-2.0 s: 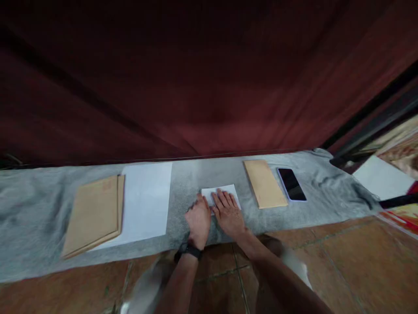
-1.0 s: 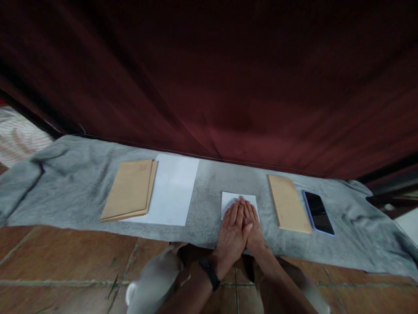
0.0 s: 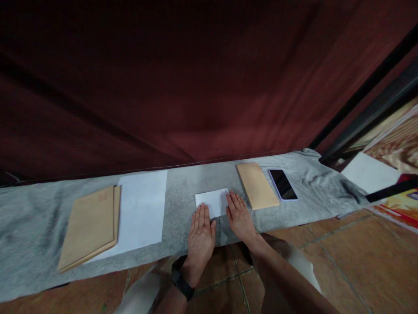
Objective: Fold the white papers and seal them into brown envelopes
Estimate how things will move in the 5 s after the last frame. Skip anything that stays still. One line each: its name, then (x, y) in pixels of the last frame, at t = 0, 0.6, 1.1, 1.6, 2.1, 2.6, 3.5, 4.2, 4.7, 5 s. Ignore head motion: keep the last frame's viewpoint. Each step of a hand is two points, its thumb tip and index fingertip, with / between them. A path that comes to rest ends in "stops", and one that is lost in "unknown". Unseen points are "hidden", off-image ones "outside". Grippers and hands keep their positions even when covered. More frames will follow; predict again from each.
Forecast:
folded white paper: (213, 204) (214, 202) (213, 204) (213, 202) (215, 202) (208, 193) (215, 213) stops
left hand: (213, 223)/(208, 206) (210, 209)/(207, 195) (198, 216)/(195, 202) (215, 217)/(217, 206) (222, 214)/(224, 213) (204, 202)/(199, 209) (223, 233)/(220, 216) (214, 221)/(214, 205) (208, 226)/(203, 210) (222, 236)/(223, 219)
right hand: (228, 209)/(226, 195) (219, 210)/(217, 199) (229, 210)/(229, 198) (234, 206)/(228, 195) (234, 202)/(229, 195) (230, 202)/(223, 204) (235, 218)/(234, 206) (216, 216)/(213, 205) (230, 210)/(228, 198) (227, 204)/(222, 195)

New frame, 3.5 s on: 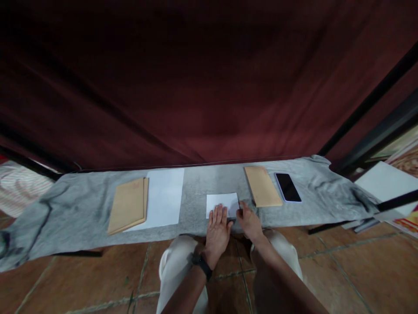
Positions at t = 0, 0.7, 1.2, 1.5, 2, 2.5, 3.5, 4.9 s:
left hand: (229, 222)/(227, 209) (222, 212)/(222, 199) (216, 215)/(213, 202) (227, 224)/(229, 211) (216, 217)/(211, 205) (220, 217)/(217, 210) (211, 201)/(211, 203) (214, 217)/(208, 205)
right hand: (240, 212)/(240, 202) (223, 208)/(221, 199) (236, 205)/(235, 194) (233, 200)/(230, 192) (236, 201)/(235, 203) (235, 214)/(238, 212) (225, 206)/(218, 202) (235, 212)/(234, 201)

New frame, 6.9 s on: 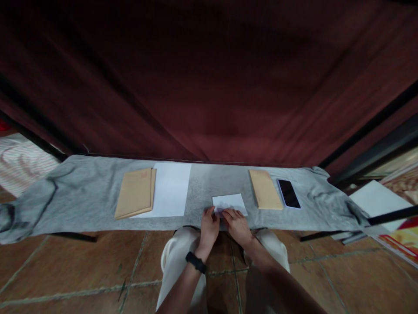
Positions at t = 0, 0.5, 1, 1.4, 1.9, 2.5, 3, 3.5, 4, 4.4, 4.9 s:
folded white paper: (229, 206) (230, 204) (229, 205) (229, 206) (227, 204) (228, 206) (229, 205) (230, 205) (229, 205) (228, 209) (226, 192)
left hand: (215, 215)/(217, 207) (224, 220)/(225, 208) (228, 231)/(224, 214) (227, 220)/(228, 206) (227, 208)/(225, 197) (222, 214)/(219, 201) (223, 228)/(226, 213) (226, 232)/(226, 217) (215, 202)/(216, 192) (215, 205)/(218, 202) (219, 189)/(217, 193)
right hand: (227, 218)/(221, 214) (231, 216)/(227, 207) (239, 226)/(237, 213) (231, 215)/(227, 205) (234, 211)/(229, 203) (241, 213)/(241, 202) (230, 224)/(229, 211) (236, 226)/(234, 214) (243, 209)/(243, 203) (241, 208)/(241, 205) (237, 177)/(237, 177)

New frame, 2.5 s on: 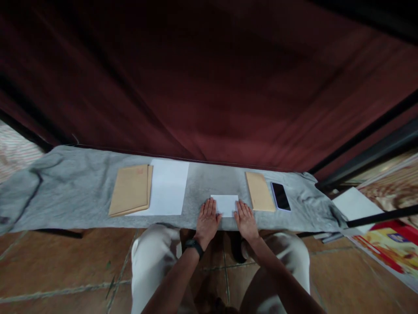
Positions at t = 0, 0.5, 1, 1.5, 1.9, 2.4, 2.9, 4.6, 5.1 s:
folded white paper: (225, 206) (226, 206) (227, 206) (226, 205) (224, 209) (224, 193) (214, 181) (221, 190) (220, 190)
left hand: (219, 214)/(216, 201) (219, 228)/(223, 213) (222, 232)/(223, 217) (212, 202)/(214, 193) (212, 205)/(215, 202) (217, 190)/(215, 194) (208, 182)/(206, 186) (204, 192)/(199, 182) (218, 191)/(219, 181)
right hand: (236, 214)/(237, 202) (226, 224)/(225, 211) (232, 226)/(230, 214) (238, 210)/(238, 204) (237, 208)/(236, 206) (235, 179)/(235, 179) (217, 197)/(217, 183) (238, 194)/(237, 192) (228, 193)/(224, 184)

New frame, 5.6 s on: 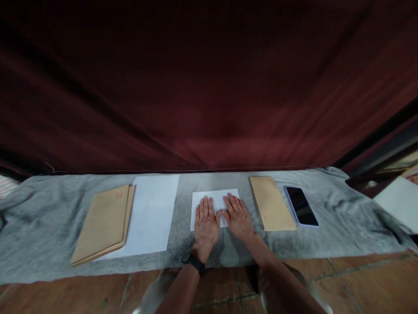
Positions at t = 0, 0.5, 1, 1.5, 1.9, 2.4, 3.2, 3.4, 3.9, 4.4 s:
folded white paper: (217, 209) (217, 210) (216, 210) (217, 210) (217, 209) (219, 209) (205, 188) (208, 190) (228, 206) (223, 212)
left hand: (218, 213)/(211, 200) (217, 204)/(218, 192) (213, 208)/(211, 195) (207, 211)/(202, 198) (219, 217)/(216, 201) (234, 229)/(227, 205) (189, 192)/(194, 187) (191, 192)/(196, 187) (217, 221)/(221, 218) (213, 223)/(214, 229)
right hand: (225, 212)/(225, 199) (221, 200)/(220, 192) (220, 206)/(221, 194) (231, 207)/(233, 194) (240, 205)/(241, 197) (238, 202)/(239, 207) (237, 197)/(238, 186) (233, 197)/(232, 188) (243, 191)/(238, 190) (241, 199)/(238, 199)

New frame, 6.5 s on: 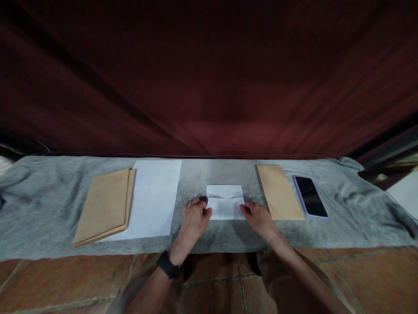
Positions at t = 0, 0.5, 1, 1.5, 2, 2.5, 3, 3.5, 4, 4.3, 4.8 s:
left hand: (208, 209)/(207, 216) (208, 207)/(206, 212) (209, 201)/(205, 206) (209, 197)/(204, 202) (211, 196)/(203, 197) (233, 211)/(230, 195) (237, 215)/(233, 196) (232, 205)/(228, 192) (225, 209)/(226, 191) (222, 206)/(217, 190) (222, 210)/(214, 193)
right hand: (242, 208)/(242, 214) (241, 206)/(243, 212) (241, 202)/(243, 208) (240, 197)/(243, 203) (240, 195)/(244, 199) (240, 193)/(243, 197) (239, 194)/(244, 195) (241, 193)/(245, 195) (224, 200)/(220, 190) (230, 203)/(229, 190) (235, 204)/(236, 189)

